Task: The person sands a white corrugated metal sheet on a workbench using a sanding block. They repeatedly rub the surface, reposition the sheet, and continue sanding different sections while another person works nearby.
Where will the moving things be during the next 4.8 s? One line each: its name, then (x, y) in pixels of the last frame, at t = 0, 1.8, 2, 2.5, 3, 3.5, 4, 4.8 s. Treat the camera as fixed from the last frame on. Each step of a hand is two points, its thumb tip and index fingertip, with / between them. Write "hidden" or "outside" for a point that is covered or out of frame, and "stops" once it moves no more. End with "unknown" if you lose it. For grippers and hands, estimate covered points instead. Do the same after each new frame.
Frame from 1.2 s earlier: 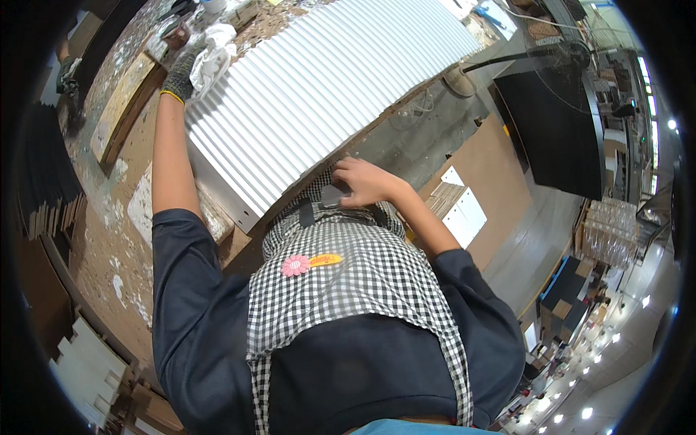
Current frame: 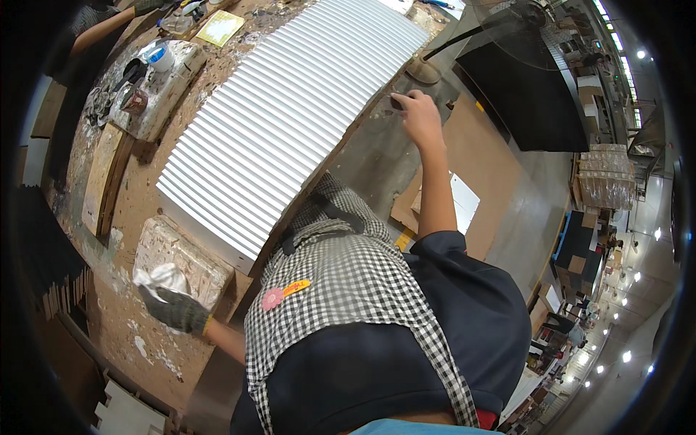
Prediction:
small gray sanding block: (397, 103) outside outside outside (269, 110) (207, 149) (216, 154) (161, 141)
white cloth rag: (163, 281) (173, 289) (174, 289) (174, 291) (179, 290) (178, 287) (177, 289) (181, 294)
left hand: (157, 281)/(142, 281) (171, 286)/(160, 284) (172, 286)/(160, 285) (173, 288)/(162, 286) (178, 292)/(169, 292) (181, 286)/(179, 283) (181, 285)/(176, 282) (180, 280)/(175, 276)
right hand: (397, 106)/(391, 86) outside outside outside (292, 116)/(266, 106) (222, 150)/(198, 159) (229, 160)/(208, 166) (173, 139)/(156, 145)

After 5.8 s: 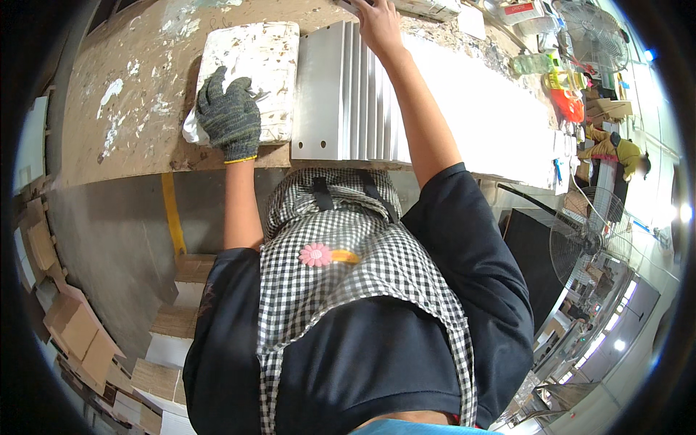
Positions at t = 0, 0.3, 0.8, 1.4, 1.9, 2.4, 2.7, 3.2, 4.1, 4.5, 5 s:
small gray sanding block: (351, 4) (350, 93) (363, 39) (375, 21) (373, 24) (375, 59) (376, 95) (363, 42) (353, 147) (352, 10) (370, 154)
right hand: (365, 17)/(350, 2) (363, 104)/(335, 91) (372, 53)/(349, 36) (383, 23)/(371, 13) (387, 25)/(372, 12) (381, 70)/(364, 57) (381, 108)/(361, 93) (365, 52)/(350, 38) (372, 160)/(338, 146) (360, 17)/(347, 4) (387, 163)/(359, 146)

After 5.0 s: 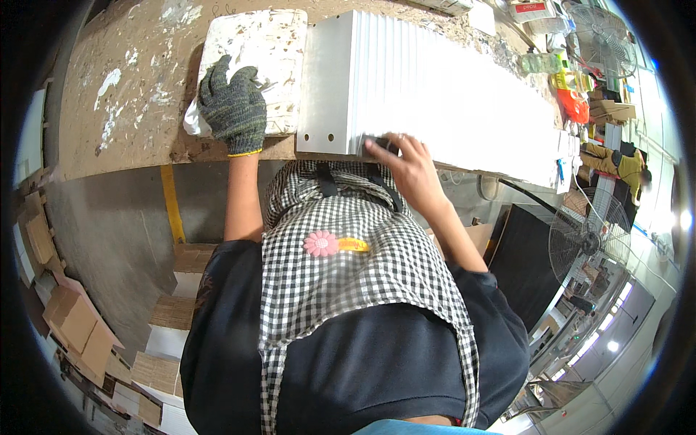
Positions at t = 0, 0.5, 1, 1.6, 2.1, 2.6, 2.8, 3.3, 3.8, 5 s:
small gray sanding block: (378, 148) (373, 9) (382, 141) (388, 179) (388, 154) (365, 178) (398, 148) (477, 76) (395, 66) (436, 98)
white cloth rag: (224, 87) (225, 84) (225, 85) (226, 87) (226, 85) (235, 84) (225, 86) (223, 79) (229, 46) (232, 42)
left hand: (247, 79)/(249, 71) (244, 77)/(248, 68) (245, 78)/(250, 69) (244, 78)/(248, 69) (244, 76)/(250, 66) (242, 78)/(245, 71) (242, 78)/(243, 69) (266, 62)/(249, 66) (264, 38)/(248, 37) (266, 35)/(252, 38)
right hand: (395, 158)/(367, 139) (382, 19)/(363, 5) (392, 150)/(369, 134) (401, 186)/(385, 169) (401, 174)/(384, 151) (374, 190)/(363, 165) (404, 169)/(387, 135) (491, 110)/(478, 71) (421, 71)/(389, 70) (464, 115)/(444, 80)

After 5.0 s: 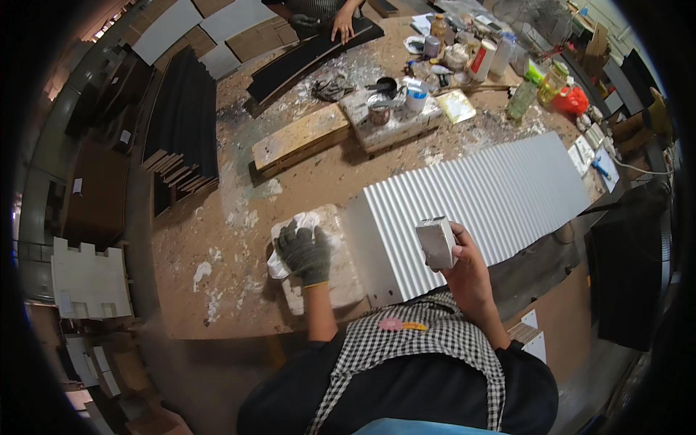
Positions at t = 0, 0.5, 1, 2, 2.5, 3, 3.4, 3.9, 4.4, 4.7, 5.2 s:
small gray sanding block: (436, 244) (387, 245) (395, 240) (412, 235) (399, 235) (396, 231) (379, 237) (378, 248) (465, 113) (459, 117) (467, 116)
right hand: (456, 247)/(439, 223) (405, 240)/(382, 234) (411, 233)/(389, 227) (430, 230)/(407, 226) (417, 228)/(395, 225) (411, 224)/(391, 220) (392, 230)/(374, 230) (390, 232)/(376, 242) (462, 115)/(465, 112) (462, 120)/(465, 119) (499, 222)/(498, 222)

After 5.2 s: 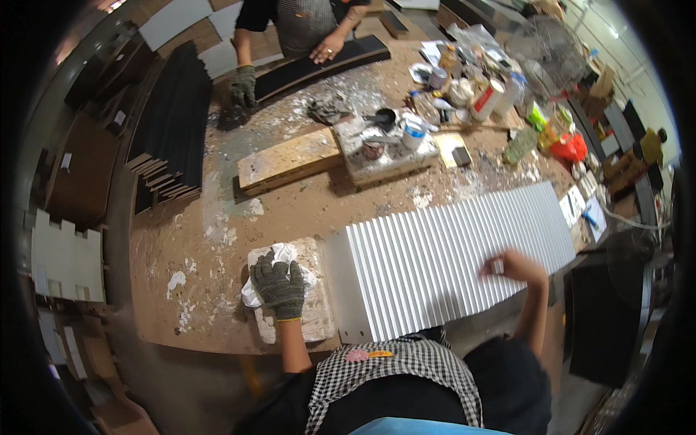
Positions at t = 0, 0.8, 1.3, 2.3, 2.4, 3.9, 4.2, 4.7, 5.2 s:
left hand: (294, 264)/(284, 263) (297, 251)/(288, 252) (298, 250)/(289, 250) (292, 256)/(284, 258) (291, 257)/(282, 258) (290, 257)/(282, 263) (292, 257)/(283, 261) (287, 253)/(272, 243) (283, 264)/(271, 254)
right hand: (480, 275)/(479, 274) outside outside outside outside (353, 347)/(359, 346) (375, 324)/(383, 327) (419, 354)/(427, 354) (474, 317)/(474, 308)

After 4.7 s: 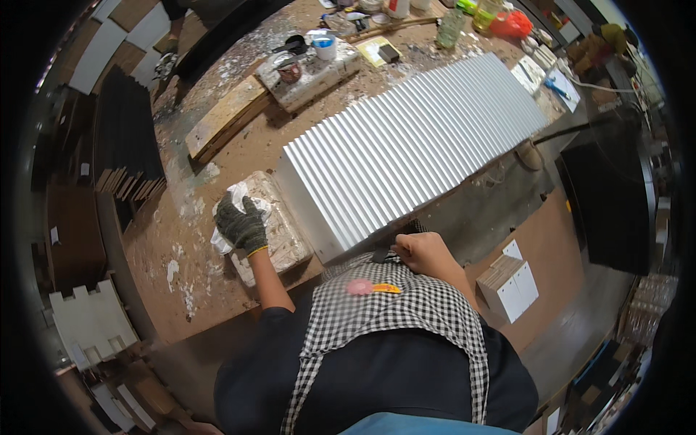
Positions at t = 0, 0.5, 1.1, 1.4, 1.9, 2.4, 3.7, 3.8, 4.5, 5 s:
small gray sanding block: (388, 52) (388, 52) (388, 52) (373, 57) (376, 59) (384, 57) (387, 56) stops
white cloth rag: (236, 213) (241, 221) (254, 266) (253, 256) (254, 252) (252, 244) (259, 255) stops
left hand: (244, 196)/(229, 194) (246, 209)/(232, 204) (248, 246)/(236, 245) (254, 243)/(241, 244) (257, 245)/(244, 242) (257, 234)/(244, 232) (263, 239)/(249, 235) stops
right hand: (397, 252)/(405, 249) (443, 196)/(439, 186) (394, 68)/(392, 59) (365, 69)/(372, 53) (379, 61)/(382, 57) (385, 62)/(389, 59) (381, 62)/(395, 57) (382, 60)/(396, 56) (384, 60)/(399, 56) (391, 61)/(400, 55)

